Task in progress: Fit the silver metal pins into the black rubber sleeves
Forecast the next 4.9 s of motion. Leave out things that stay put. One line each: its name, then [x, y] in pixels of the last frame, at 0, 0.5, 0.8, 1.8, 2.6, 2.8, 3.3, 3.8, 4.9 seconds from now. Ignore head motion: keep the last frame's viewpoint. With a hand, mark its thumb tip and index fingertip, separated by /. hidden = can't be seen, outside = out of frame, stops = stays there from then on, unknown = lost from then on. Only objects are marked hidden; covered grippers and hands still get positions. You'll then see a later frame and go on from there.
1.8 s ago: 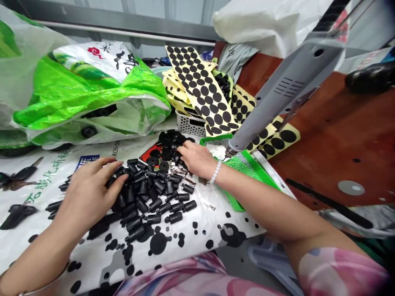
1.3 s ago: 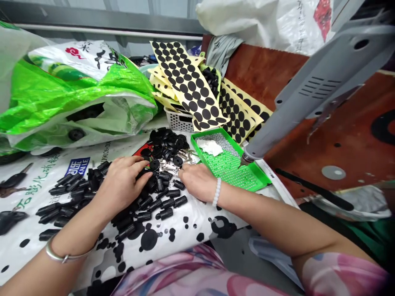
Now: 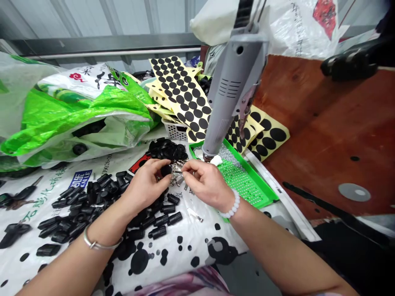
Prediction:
round black rubber cap: [166, 170] [158, 193] [156, 197] [142, 219] [145, 230] [145, 229] [136, 228] [136, 230] [138, 231]
silver metal pin: [178, 172] [163, 195] [160, 200] [144, 220] [148, 224] [146, 222] [130, 229] [138, 226] [141, 225]
left hand: [171, 175]/[171, 162] [160, 195]/[161, 178] [154, 202]/[159, 184] [133, 218]/[143, 205] [142, 237]/[142, 220] [141, 235]/[141, 217] [129, 234]/[135, 222] [129, 232]/[139, 227] [133, 230]/[145, 221]
right hand: [187, 174]/[182, 176] [169, 193]/[168, 196] [163, 200]/[163, 203] [155, 225]/[138, 223] [148, 229]/[151, 227] [146, 227]/[149, 224] [139, 229]/[138, 231] [125, 260]/[124, 219] [142, 229]/[133, 230]

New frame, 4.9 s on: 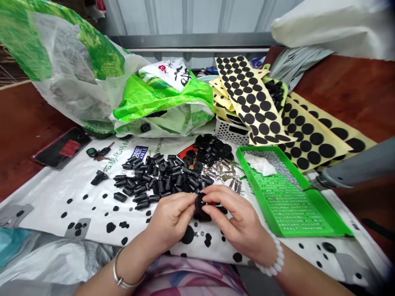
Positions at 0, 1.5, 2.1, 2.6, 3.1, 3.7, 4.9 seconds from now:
round black rubber cap: [201, 207] [221, 184] [209, 192] [231, 177] [240, 176] [238, 179] [227, 194]
silver metal pin: [204, 203] [226, 184] [214, 193] [237, 179] [246, 176] [244, 180] [232, 195]
black rubber sleeve: hidden hidden hidden hidden hidden [195, 178] [211, 189]
left hand: [194, 205]/[202, 201] [208, 189]/[207, 176] [203, 196]/[204, 182] [211, 183]/[206, 168] [168, 170]/[164, 162] [195, 180]/[197, 178] [207, 181]/[211, 185]
right hand: [209, 206]/[204, 204] [234, 188]/[232, 185] [222, 199]/[216, 196] [235, 184]/[237, 179] [245, 180]/[247, 177] [244, 184]/[246, 180] [234, 201]/[231, 197]

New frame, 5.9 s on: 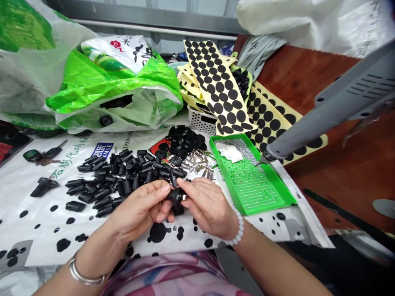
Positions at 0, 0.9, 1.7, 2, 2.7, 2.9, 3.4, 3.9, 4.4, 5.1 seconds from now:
round black rubber cap: [178, 197] [169, 196] [162, 206] [159, 205] [164, 203] [162, 204] [160, 210] [165, 206] [166, 205] [170, 206]
silver metal pin: [184, 197] hidden hidden hidden hidden hidden hidden [170, 204] [172, 203] hidden
black rubber sleeve: [171, 196] [158, 197] [154, 206] [151, 206] [157, 205] [154, 205] [154, 211] [153, 207] [153, 207] [161, 205]
left hand: [173, 186]/[171, 197] [163, 199]/[161, 193] [154, 205]/[156, 200] [152, 204]/[153, 199] [156, 202]/[157, 205] [155, 198]/[156, 206] [154, 204]/[156, 209] [155, 210]/[156, 203] [156, 211]/[156, 201] [157, 199]/[162, 202]
right hand: [185, 202]/[176, 181] [167, 203]/[167, 198] [165, 214]/[160, 197] [161, 218]/[154, 190] [168, 212]/[156, 189] [170, 211]/[156, 188] [171, 214]/[156, 200] [176, 207]/[162, 189] [176, 208]/[165, 201] [179, 209]/[170, 204]

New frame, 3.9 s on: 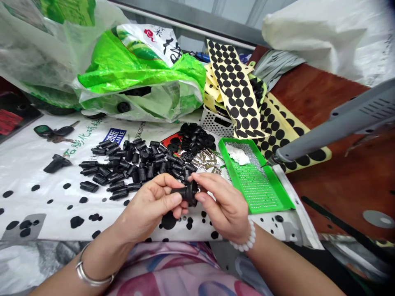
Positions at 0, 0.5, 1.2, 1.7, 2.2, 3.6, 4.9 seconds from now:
round black rubber cap: [192, 193] [190, 193] [192, 194] [198, 195] [198, 202] [196, 204] [177, 197]
black rubber sleeve: [180, 193] [178, 193] [184, 193] [185, 193] [190, 203] [185, 202] [171, 193]
left hand: [184, 196]/[180, 190] [180, 198]/[178, 189] [181, 187]/[182, 191] [180, 191]/[185, 190] [190, 206]/[194, 207] [184, 208]/[197, 200] [164, 196]/[178, 186]
right hand: [200, 196]/[194, 177] [198, 197]/[192, 189] [201, 198]/[197, 192] [206, 199]/[205, 196] [209, 205]/[195, 190] [197, 216]/[188, 190] [178, 204]/[175, 188]

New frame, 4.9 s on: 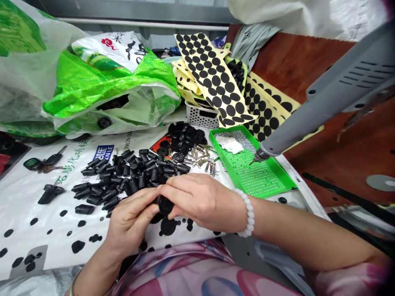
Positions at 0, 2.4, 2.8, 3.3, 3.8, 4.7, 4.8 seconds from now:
black rubber sleeve: [158, 202] [99, 166] hidden hidden hidden hidden hidden
round black rubber cap: hidden hidden [179, 156] [175, 153] [188, 167] [187, 184] [187, 184]
silver metal pin: hidden [216, 193] [212, 192] [212, 179] [218, 164] [195, 182] [195, 183]
left hand: [155, 205]/[165, 194] [95, 178]/[91, 162] [176, 159]/[173, 154] [184, 156]/[176, 153] [183, 165]/[193, 156] [184, 179]/[191, 173] [183, 179]/[191, 173]
right hand: [164, 214]/[162, 196] [187, 150]/[187, 152] [225, 198]/[222, 202] [221, 180]/[217, 184] [230, 168]/[224, 165] [200, 191]/[187, 192] [199, 191]/[188, 189]

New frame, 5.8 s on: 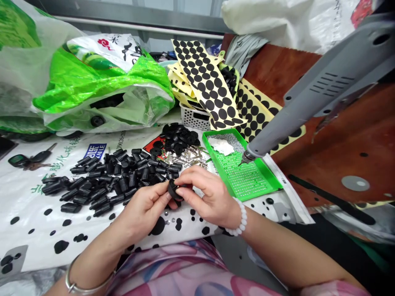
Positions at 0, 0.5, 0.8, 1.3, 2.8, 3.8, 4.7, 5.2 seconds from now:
left hand: [177, 195]/[185, 195] [175, 198]/[181, 209] [175, 198]/[178, 209] [172, 200]/[179, 201] [159, 200]/[162, 192] [164, 202]/[166, 196] [163, 204]/[166, 197] [164, 205]/[169, 199]
right hand: [182, 192]/[176, 185] [176, 206]/[169, 185] [172, 216]/[168, 186] [182, 196]/[178, 194] [165, 223]/[159, 185] [169, 194]/[178, 202] [165, 206]/[178, 206] [167, 204]/[179, 201]

